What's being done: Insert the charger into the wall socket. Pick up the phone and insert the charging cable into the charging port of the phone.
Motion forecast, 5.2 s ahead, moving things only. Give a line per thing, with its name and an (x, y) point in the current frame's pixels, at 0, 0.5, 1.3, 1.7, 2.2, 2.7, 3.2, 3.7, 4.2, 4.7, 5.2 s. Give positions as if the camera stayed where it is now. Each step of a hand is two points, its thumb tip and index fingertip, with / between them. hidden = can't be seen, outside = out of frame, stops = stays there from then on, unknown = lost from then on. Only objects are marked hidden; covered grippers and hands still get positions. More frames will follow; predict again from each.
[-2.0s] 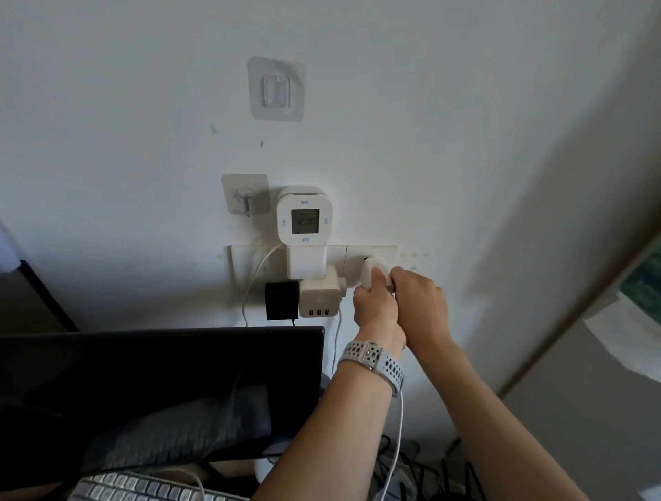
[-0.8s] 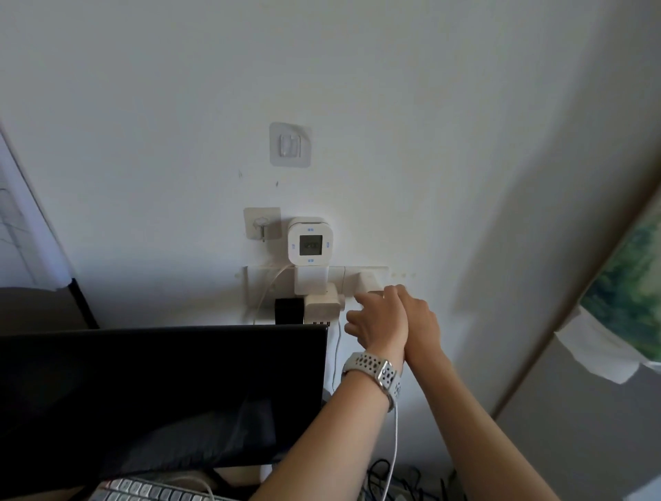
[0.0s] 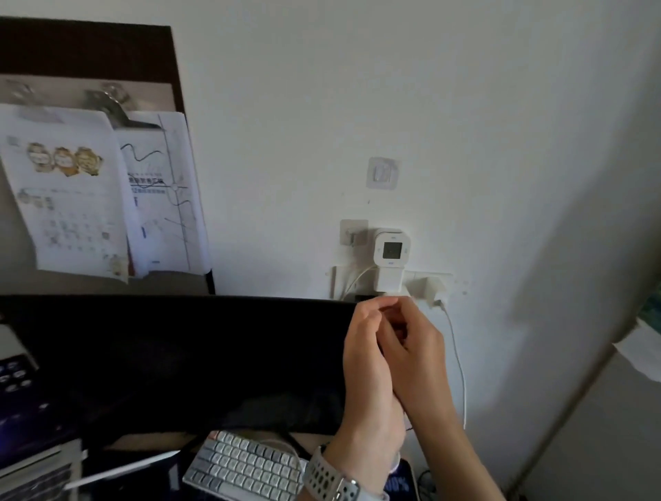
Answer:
left hand: (378, 312)/(407, 301) (156, 407)/(177, 389) outside outside outside outside outside outside outside outside outside/(17, 488)
right hand: (376, 316)/(373, 321) (164, 404)/(161, 413) outside outside outside outside outside outside outside outside outside

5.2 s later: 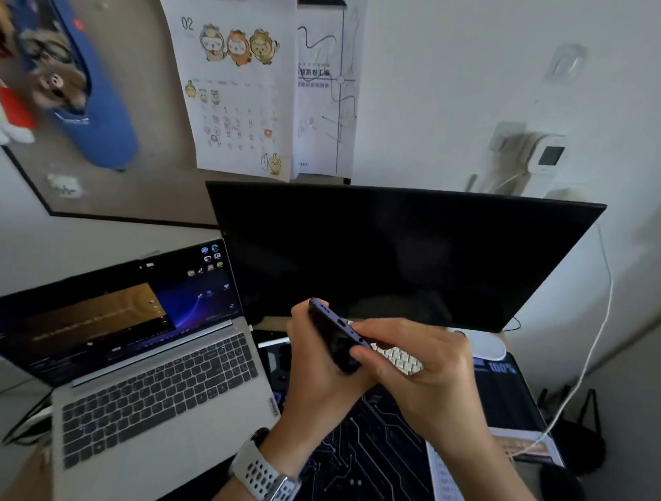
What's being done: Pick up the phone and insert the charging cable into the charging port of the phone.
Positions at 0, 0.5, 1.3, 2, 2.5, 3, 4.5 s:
white charging cable: (547, 431) (547, 431) (434, 350) (436, 349) (453, 428) hidden outside
blue smartphone: (339, 334) (338, 336) (338, 334) (342, 340) (345, 352) (356, 353) (378, 325)
left hand: (377, 354)/(340, 315) (361, 361)/(337, 325) (360, 355)/(335, 323) (364, 368)/(345, 330) (368, 388)/(347, 343) (382, 394)/(357, 346) (399, 380)/(391, 293)
right hand: (356, 344)/(353, 323) (402, 326)/(399, 324) (422, 344)/(424, 345) (408, 336)/(402, 339) (412, 330)/(399, 330) (412, 331)/(389, 332) (479, 297)/(463, 352)

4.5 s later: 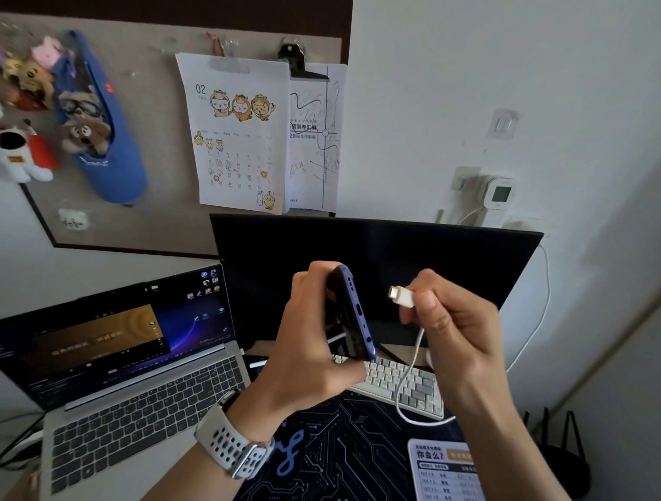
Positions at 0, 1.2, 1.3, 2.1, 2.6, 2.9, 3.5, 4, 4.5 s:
white charging cable: (413, 421) (440, 429) (439, 428) (425, 432) (430, 447) (426, 451) (418, 442) (372, 444) (384, 448)
blue smartphone: (349, 313) (340, 306) (341, 307) (343, 310) (341, 320) (309, 314) (342, 283) (350, 309) (357, 310)
left hand: (367, 357)/(358, 289) (347, 341)/(342, 264) (348, 342)/(342, 266) (345, 346)/(349, 274) (338, 350)/(355, 283) (325, 359)/(368, 296) (312, 286)/(329, 273) (317, 268)/(339, 268) (325, 269)/(348, 267)
right hand: (415, 285)/(406, 324) (393, 278)/(419, 317) (395, 280)/(419, 316) (388, 288)/(399, 318) (378, 309)/(393, 332) (373, 308)/(368, 322) (389, 322)/(376, 324) (375, 336)/(350, 340) (387, 332)/(360, 330)

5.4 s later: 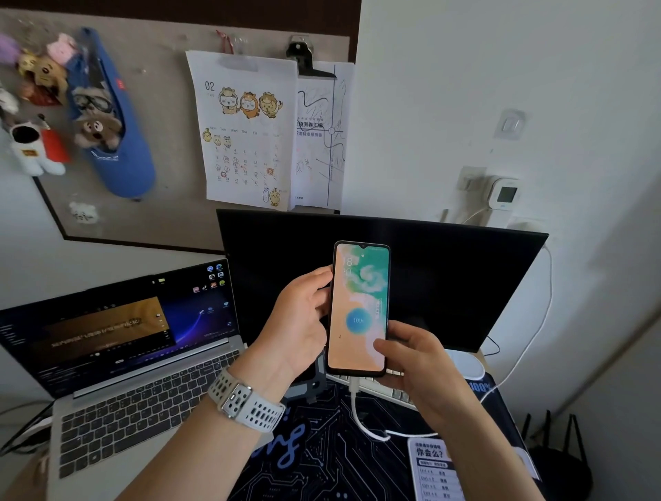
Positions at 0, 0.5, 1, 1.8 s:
white charging cable: (380, 438) (382, 455) outside outside
blue smartphone: (358, 309) (349, 333) (340, 397) (336, 447)
left hand: (331, 273)/(351, 268) (326, 301)/(348, 298) (331, 372)/(342, 365) (326, 414)/(330, 413)
right hand: (372, 344)/(357, 331) (366, 358)/(367, 317) (350, 429)/(358, 384) (344, 464)/(353, 439)

